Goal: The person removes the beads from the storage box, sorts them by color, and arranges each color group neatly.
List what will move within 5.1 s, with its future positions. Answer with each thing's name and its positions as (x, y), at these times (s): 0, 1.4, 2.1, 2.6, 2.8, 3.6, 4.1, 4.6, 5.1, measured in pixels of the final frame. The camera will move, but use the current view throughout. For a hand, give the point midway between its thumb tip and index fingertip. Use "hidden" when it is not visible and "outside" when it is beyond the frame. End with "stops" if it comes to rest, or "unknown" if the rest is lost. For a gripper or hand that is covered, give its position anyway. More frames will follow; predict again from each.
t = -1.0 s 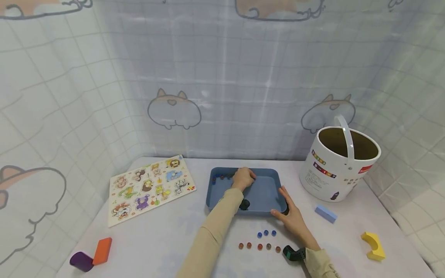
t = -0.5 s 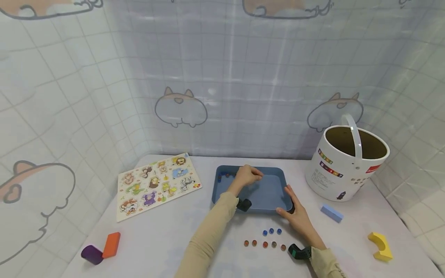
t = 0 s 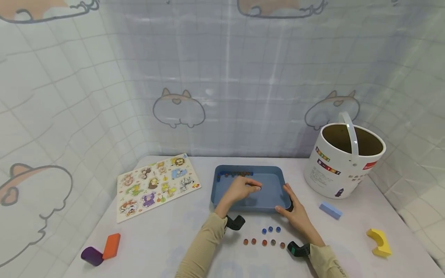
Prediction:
left hand: (256, 189) (252, 235) (247, 171) (248, 171) (249, 172) (252, 174) (244, 213) (244, 235) (251, 224)

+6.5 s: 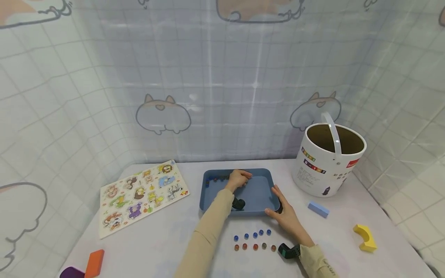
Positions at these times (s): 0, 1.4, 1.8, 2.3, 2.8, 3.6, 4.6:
left hand: (244, 179) (227, 233) (225, 250) (224, 211) (232, 173) (233, 179) (224, 183)

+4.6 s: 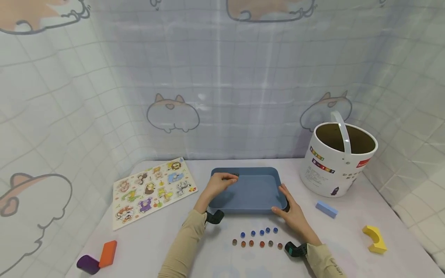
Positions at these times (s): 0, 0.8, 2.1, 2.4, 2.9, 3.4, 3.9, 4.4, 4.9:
red glass bead: hidden (229, 229) (228, 239) stops
brown glass bead: hidden hidden hidden hidden hidden hidden (219, 197) (219, 226) (222, 239)
left hand: (231, 181) (225, 232) (232, 176) (230, 175) (234, 180) (232, 176) (215, 196) (215, 227) (218, 239)

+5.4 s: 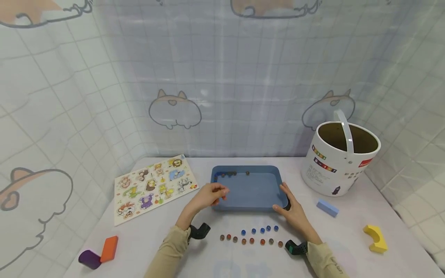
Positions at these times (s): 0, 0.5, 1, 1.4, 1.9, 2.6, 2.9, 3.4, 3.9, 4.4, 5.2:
greenish brown glass bead: hidden hidden hidden hidden hidden hidden hidden (216, 220) (217, 233) (215, 236) (215, 236)
left hand: (223, 193) (244, 168) (242, 175) (235, 176) (227, 174) (229, 172) (221, 177) (212, 218) (216, 235) (210, 208) (214, 169)

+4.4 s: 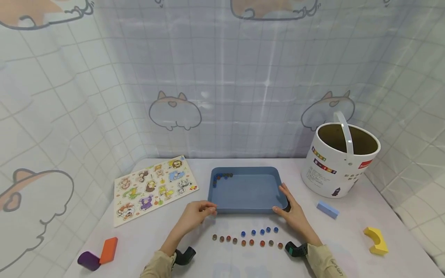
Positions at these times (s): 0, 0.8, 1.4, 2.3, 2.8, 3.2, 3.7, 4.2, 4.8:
brown glass bead: hidden hidden hidden hidden (212, 192) (209, 229) (208, 236) stops
left hand: (210, 209) (214, 170) (226, 168) (231, 173) (206, 193) (203, 230) (204, 236) (215, 170) (222, 170)

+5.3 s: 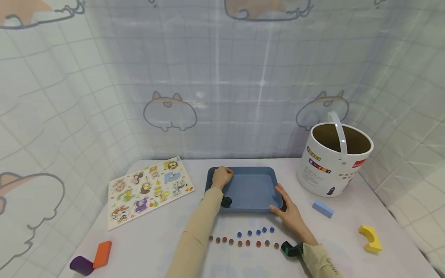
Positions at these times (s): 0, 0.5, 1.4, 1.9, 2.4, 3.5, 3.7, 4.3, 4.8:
brown glass bead: hidden hidden (196, 222) (197, 238) (196, 240) hidden hidden hidden hidden
left hand: (227, 175) (228, 172) (190, 222) (193, 240) (206, 188) (217, 173) (218, 174) (223, 177) (228, 183)

